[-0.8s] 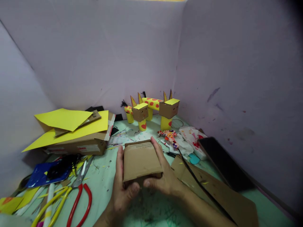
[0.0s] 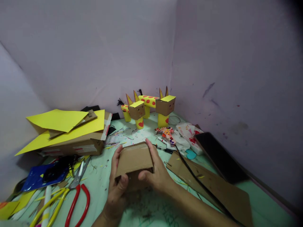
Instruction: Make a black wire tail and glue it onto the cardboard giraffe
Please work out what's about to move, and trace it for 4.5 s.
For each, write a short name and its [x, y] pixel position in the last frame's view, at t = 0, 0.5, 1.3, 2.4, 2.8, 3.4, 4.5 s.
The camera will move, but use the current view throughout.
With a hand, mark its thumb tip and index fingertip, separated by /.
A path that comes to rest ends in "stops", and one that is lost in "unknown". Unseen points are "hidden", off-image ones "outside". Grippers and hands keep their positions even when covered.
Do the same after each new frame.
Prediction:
small brown folded cardboard box: [134, 164] [131, 164] [138, 167] [138, 167] [140, 167] [144, 168] [142, 174]
left hand: [125, 170]/[121, 148] [118, 161]/[122, 146] [129, 168]/[128, 153] [128, 166]/[128, 152] [127, 159]/[129, 148] [130, 158]/[133, 153] [123, 173]/[122, 151]
right hand: [141, 177]/[146, 138] [152, 145]/[141, 137] [146, 149]/[144, 148] [146, 151]/[145, 150] [150, 146]/[144, 151] [151, 150]/[145, 156] [152, 155]/[145, 144]

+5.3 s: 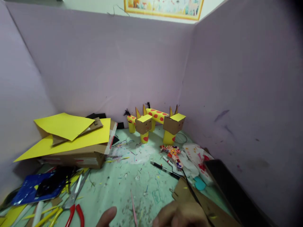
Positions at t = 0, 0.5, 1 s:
small brown folded cardboard box: [146, 205] [144, 203] [140, 196]

